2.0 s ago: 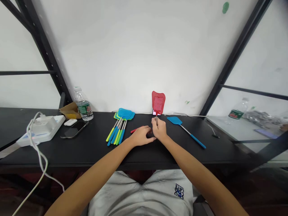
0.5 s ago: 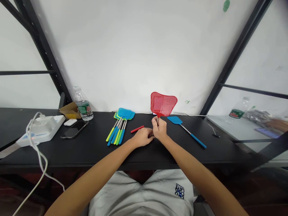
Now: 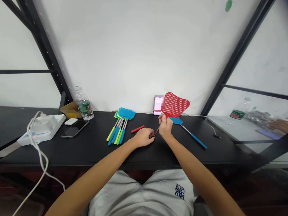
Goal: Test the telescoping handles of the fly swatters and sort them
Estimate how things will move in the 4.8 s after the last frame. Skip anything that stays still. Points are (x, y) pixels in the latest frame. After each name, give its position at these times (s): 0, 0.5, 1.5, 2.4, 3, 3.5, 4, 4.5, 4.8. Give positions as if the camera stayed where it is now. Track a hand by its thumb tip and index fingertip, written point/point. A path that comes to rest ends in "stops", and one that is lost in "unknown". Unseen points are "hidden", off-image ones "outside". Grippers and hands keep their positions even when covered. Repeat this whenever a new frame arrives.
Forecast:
red fly swatter head: (175, 106) (176, 111) (156, 119) (156, 119) (156, 118) (156, 118) (156, 117) (160, 116) (161, 119)
telescoping metal rod: (158, 130) (157, 128) (143, 145) (142, 145) (141, 143) stops
left hand: (153, 138)/(153, 138) (154, 135)/(150, 138) (151, 129)/(149, 134) (150, 129)/(148, 134) (149, 129)/(148, 133) (150, 129)/(149, 132) (151, 128)/(150, 131) (154, 127)/(152, 132) (155, 131)/(151, 135)
right hand: (164, 116)/(158, 119) (169, 113)/(165, 117) (151, 124)/(151, 129) unknown

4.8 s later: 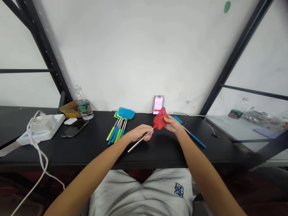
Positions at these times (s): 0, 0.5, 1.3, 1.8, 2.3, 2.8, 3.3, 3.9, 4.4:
right hand: (164, 119)/(160, 117) (167, 122)/(167, 121) (168, 120)/(166, 120) (167, 119)/(165, 117) (165, 117)/(165, 115) (164, 120)/(163, 118) stops

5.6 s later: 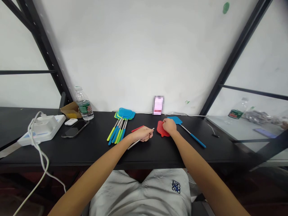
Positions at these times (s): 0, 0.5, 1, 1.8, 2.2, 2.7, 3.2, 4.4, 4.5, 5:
telescoping metal rod: (138, 141) (139, 141) (139, 141) (140, 140) (138, 141) (139, 140) (152, 125) (155, 120) stops
red handle grip: (136, 128) (136, 128) (136, 128) (136, 128) (136, 128) (136, 128) hidden (142, 120) (142, 120) (143, 124)
left hand: (155, 130)/(150, 137) (155, 130)/(150, 137) (155, 130)/(150, 137) (154, 126)/(150, 133) (152, 129)/(149, 133) (153, 132)/(150, 133) (148, 121)/(146, 127) (141, 122)/(142, 122) (141, 122)/(142, 122) (143, 124)/(144, 124)
right hand: (166, 124)/(163, 125) (164, 122)/(162, 123) (164, 122)/(163, 122) (156, 123)/(154, 123) (149, 127)/(150, 128) (150, 128)/(152, 130) (162, 122)/(161, 125) (168, 122)/(166, 124) stops

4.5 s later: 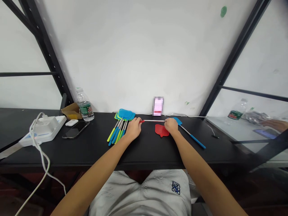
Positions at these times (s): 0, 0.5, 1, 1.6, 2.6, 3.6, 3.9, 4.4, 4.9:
red fly swatter head: (162, 130) (162, 130) (162, 130) (161, 131) (171, 121) (169, 122) (170, 122) (170, 122) (168, 125)
telescoping metal rod: (154, 121) (155, 123) (154, 125) (148, 119) (153, 122) (154, 125) (155, 125) stops
red handle grip: (142, 121) (143, 124) (144, 127) (141, 124) (142, 126) (142, 128) stops
left hand: (141, 123)/(142, 123) (142, 125)/(144, 125) (145, 127)/(146, 128) (141, 124)/(142, 125) (145, 126)/(143, 129) (146, 128)/(143, 131) stops
right hand: (168, 123)/(165, 125) (167, 123)/(165, 125) (165, 123)/(162, 125) (156, 125)/(163, 124) (178, 115)/(177, 120) (176, 115)/(175, 119) (176, 115)/(175, 118) (176, 114)/(174, 118) (171, 118)/(173, 122)

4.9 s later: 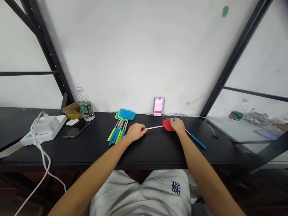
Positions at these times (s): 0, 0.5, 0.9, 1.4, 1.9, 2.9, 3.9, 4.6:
red fly swatter head: (169, 125) (168, 123) (169, 122) (167, 124) (168, 123) (164, 110) (174, 113) (180, 113)
telescoping metal rod: (155, 127) (154, 126) (155, 127) (154, 126) (154, 127) (150, 119) (155, 121) (158, 121)
left hand: (147, 129)/(143, 132) (147, 129)/(143, 133) (147, 129)/(144, 133) (147, 129)/(143, 132) (147, 130)/(143, 134) (145, 123)/(142, 128) (149, 125)/(145, 130) (147, 126)/(144, 130)
right hand: (172, 118)/(173, 122) (172, 115)/(173, 118) (171, 115)/(173, 117) (169, 118)/(171, 121) (170, 115)/(173, 118) (173, 111)/(172, 117) (163, 114)/(168, 119) (169, 114)/(174, 119)

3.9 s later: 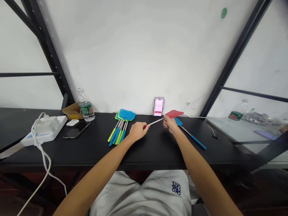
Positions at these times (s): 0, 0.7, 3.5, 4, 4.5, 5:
red fly swatter head: (174, 114) (180, 114) (169, 115) (165, 116) (160, 118) (139, 106)
telescoping metal rod: (156, 121) (158, 122) (153, 124) (152, 126) (150, 126) (135, 118)
red handle grip: (145, 127) (143, 127) (144, 129) (137, 141) (133, 143) (131, 141)
left hand: (149, 126)/(145, 130) (148, 127)/(144, 131) (148, 128)/(147, 130) (150, 130)/(147, 134) (150, 129)/(147, 132) (137, 121)/(135, 125)
right hand: (163, 114)/(168, 119) (170, 114)/(174, 119) unknown

